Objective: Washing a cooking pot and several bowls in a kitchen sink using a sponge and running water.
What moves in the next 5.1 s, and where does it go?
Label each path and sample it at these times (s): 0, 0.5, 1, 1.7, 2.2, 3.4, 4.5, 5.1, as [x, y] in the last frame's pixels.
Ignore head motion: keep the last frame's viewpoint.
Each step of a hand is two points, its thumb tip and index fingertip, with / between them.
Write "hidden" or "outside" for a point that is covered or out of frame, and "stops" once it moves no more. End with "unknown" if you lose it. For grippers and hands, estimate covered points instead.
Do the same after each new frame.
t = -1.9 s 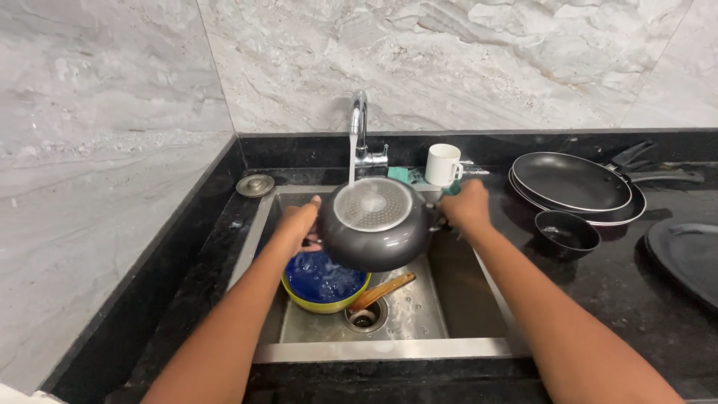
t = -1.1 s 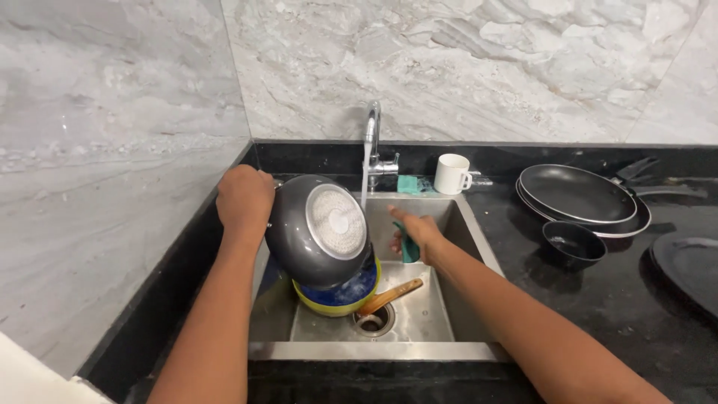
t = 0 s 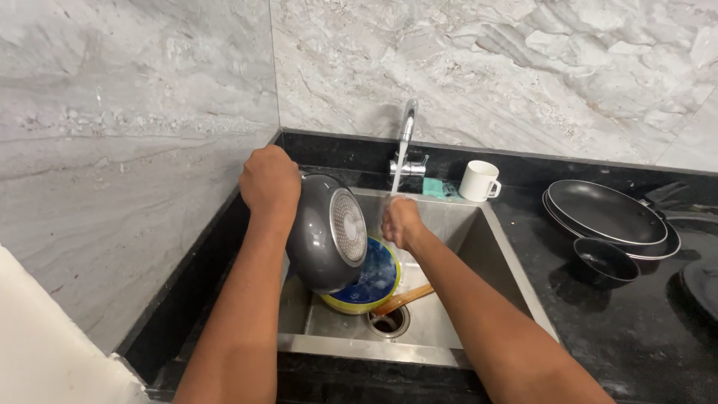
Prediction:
black two-handled pot: [328, 233] [325, 233] [327, 237] [332, 242] [341, 231] [341, 236] [393, 216] [397, 217]
dark green scouring sponge: [389, 221] [396, 220] [422, 200] [447, 168] [428, 177] [435, 182] stops
left hand: [292, 164]/[282, 169] [292, 163]/[281, 168] [295, 167]/[284, 172] [296, 168]/[292, 174] [296, 165]/[293, 175] [305, 168]/[299, 177] [329, 180]/[330, 205] [332, 189]/[337, 211]
right hand: [391, 200]/[392, 209] [389, 219]/[383, 214] [424, 208]/[422, 201] [455, 174]/[456, 167] [424, 187]/[435, 182] [421, 153]/[426, 152] [450, 201]/[449, 207] [456, 196]/[451, 208]

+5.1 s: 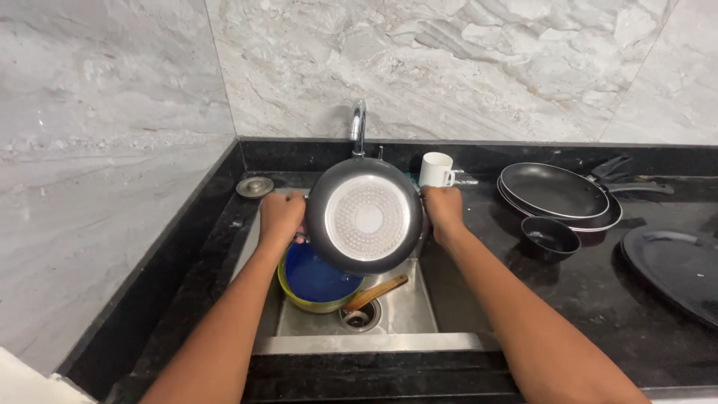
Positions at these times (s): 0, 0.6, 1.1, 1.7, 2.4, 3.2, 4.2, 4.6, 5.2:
black two-handled pot: [366, 215] [360, 218] [361, 211] [369, 188] [365, 191] [368, 202] [575, 154] [563, 168] [570, 172]
left hand: [297, 193]/[305, 215] [291, 207]/[297, 198] [295, 170]/[298, 186] [317, 192]/[315, 172] [311, 196]/[315, 170] [313, 198]/[306, 196] [512, 138]/[492, 141] [502, 152]/[485, 154] [509, 158]/[492, 166]
right hand: [423, 189]/[420, 201] [447, 190]/[451, 201] [412, 182]/[408, 183] [423, 182]/[424, 162] [417, 190]/[414, 173] [417, 194]/[417, 185] [607, 152]/[624, 150] [594, 166]/[608, 165] [599, 165]/[628, 158]

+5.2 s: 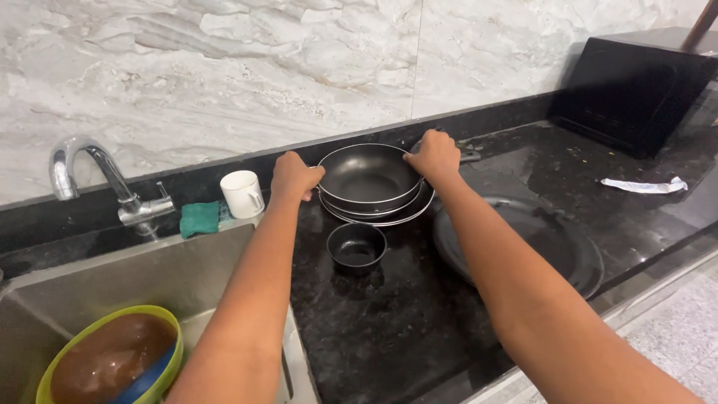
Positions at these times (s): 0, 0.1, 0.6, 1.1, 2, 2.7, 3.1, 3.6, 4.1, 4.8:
black two-handled pot: [369, 176] [372, 179] [369, 208] stops
blue plastic bowl: [148, 378] [148, 378] [148, 378] [148, 378] outside outside outside outside outside outside
translucent orange-brown bowl: [112, 357] [112, 357] [112, 357] [112, 357] outside outside outside [72, 398] [69, 396] [53, 403]
left hand: [319, 172]/[308, 182] [319, 163]/[303, 174] [240, 193]/[237, 206] [141, 294]/[135, 291] [110, 350]/[102, 350] [119, 336]/[107, 358] [83, 334]/[43, 365] [82, 327]/[99, 321] [83, 320]/[101, 324] [60, 325]/[89, 328]
right hand: [406, 159]/[426, 147] [406, 148]/[429, 143] [302, 163]/[312, 165] [200, 281]/[224, 273] [134, 343]/[157, 339] [119, 359]/[143, 351] [124, 346]/[155, 336] [137, 317]/[171, 319] [127, 308]/[163, 332] [127, 319]/[154, 336]

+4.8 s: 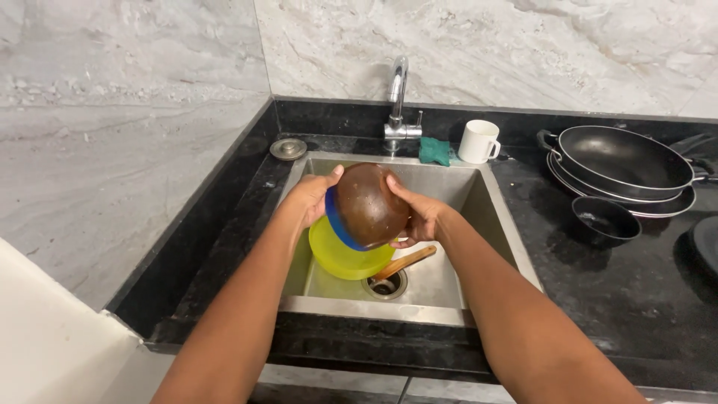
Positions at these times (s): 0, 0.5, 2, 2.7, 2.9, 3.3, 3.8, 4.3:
blue plastic bowl: [338, 220] [333, 236] [335, 224] [341, 193] [362, 193] [381, 188] [380, 183] [346, 154]
translucent orange-brown bowl: [370, 204] [363, 229] [361, 238] [352, 231] [355, 240] [355, 240] [355, 240] [361, 224]
left hand: [339, 166]/[347, 179] [356, 170]/[355, 191] [353, 176]/[345, 188] [336, 148]/[330, 164] [363, 154]/[353, 167] [366, 157]/[362, 164] [352, 161]/[342, 164] [306, 150]/[306, 153]
right hand: [389, 177]/[381, 205] [347, 211]/[357, 183] [350, 216]/[367, 193] [382, 191]/[382, 200] [392, 150]/[386, 188] [410, 178]/[398, 178] [416, 185]/[403, 150] [389, 195]/[406, 208]

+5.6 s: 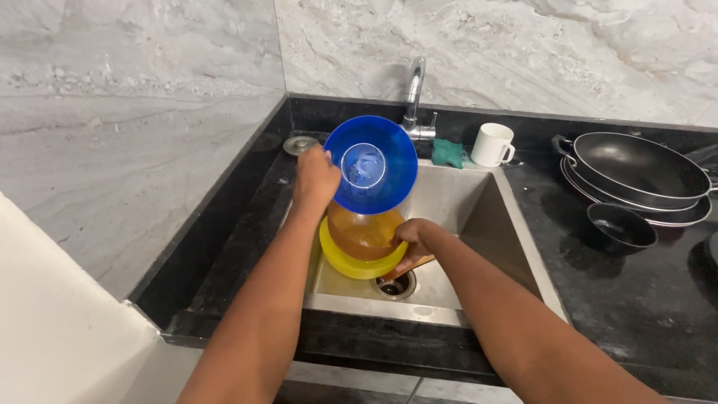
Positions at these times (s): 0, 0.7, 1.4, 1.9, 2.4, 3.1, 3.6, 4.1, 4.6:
blue plastic bowl: [369, 165] [367, 163] [356, 146] [354, 139] [354, 139] [361, 153] [358, 156] [360, 164] [355, 163]
translucent orange-brown bowl: [366, 232] [374, 236] [406, 213] [400, 205] [398, 217] [366, 232] [365, 238] stops
yellow plastic bowl: [363, 257] [373, 253] [401, 217] [399, 207] [400, 222] [365, 243] stops
wooden spatula: [411, 267] [411, 267] [411, 267] [411, 267] [411, 267] [411, 267] [411, 267] [414, 244] [428, 202]
left hand: [328, 154]/[327, 158] [328, 155]/[326, 158] [315, 145]/[315, 148] [312, 137]/[312, 141] [312, 137]/[313, 140] [321, 152]/[319, 152] [319, 155]/[320, 159] [323, 164]/[321, 161] [319, 168]/[316, 161]
right hand: [393, 243]/[389, 255] [402, 210]/[400, 200] [419, 188]/[403, 165] [411, 199]/[395, 165] [420, 195]/[411, 174] [396, 228]/[405, 223] [413, 220]/[426, 218] [427, 209]/[429, 216] [450, 177]/[450, 187]

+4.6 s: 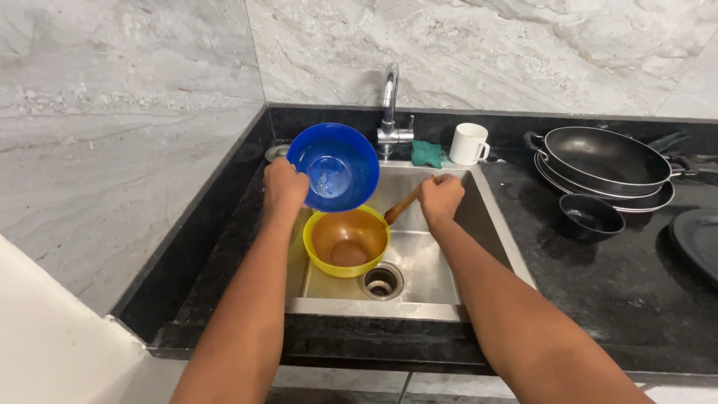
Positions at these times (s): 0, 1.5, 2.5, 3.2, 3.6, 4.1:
blue plastic bowl: [333, 167] [359, 182] [373, 190] stops
wooden spatula: [404, 203] [372, 235] stops
left hand: [298, 174]/[295, 167] [320, 188]/[323, 180] [333, 167]/[338, 182] [330, 162]/[332, 177] stops
right hand: [428, 177]/[429, 187] [411, 156]/[387, 169] [419, 161]/[418, 176] [415, 169]/[425, 141] [414, 163]/[420, 143] [418, 161]/[421, 153]

